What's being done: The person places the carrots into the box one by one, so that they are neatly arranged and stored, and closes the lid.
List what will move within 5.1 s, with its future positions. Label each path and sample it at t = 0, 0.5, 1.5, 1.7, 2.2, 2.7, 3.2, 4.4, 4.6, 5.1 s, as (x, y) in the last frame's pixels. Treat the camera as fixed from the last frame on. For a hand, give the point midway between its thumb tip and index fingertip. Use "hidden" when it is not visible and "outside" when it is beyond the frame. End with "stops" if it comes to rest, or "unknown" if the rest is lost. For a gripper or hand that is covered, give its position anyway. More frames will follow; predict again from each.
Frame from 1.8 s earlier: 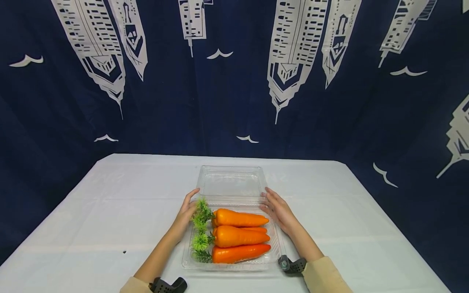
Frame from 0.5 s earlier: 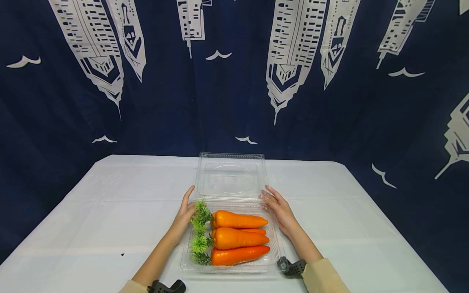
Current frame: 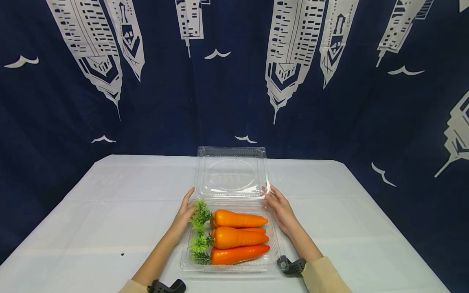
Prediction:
clear plastic box with hinged lid: (231, 211) (231, 208) (231, 208) (232, 212) (233, 225) (233, 231) (232, 234) stops
right hand: (272, 190) (272, 189) (277, 190) (279, 191) (280, 190) (276, 196) (275, 207) (269, 213) stops

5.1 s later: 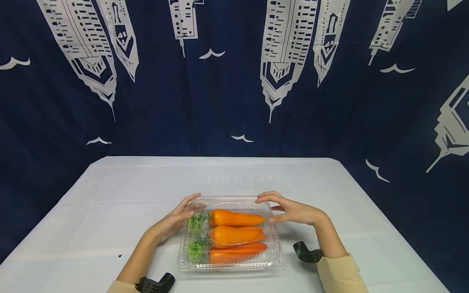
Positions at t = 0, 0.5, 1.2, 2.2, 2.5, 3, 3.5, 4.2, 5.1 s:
left hand: (202, 203) (198, 209) (196, 216) (192, 227) (191, 233) (189, 246) (189, 256) stops
right hand: (268, 211) (272, 214) (274, 213) (279, 220) (280, 227) (282, 236) (282, 242) stops

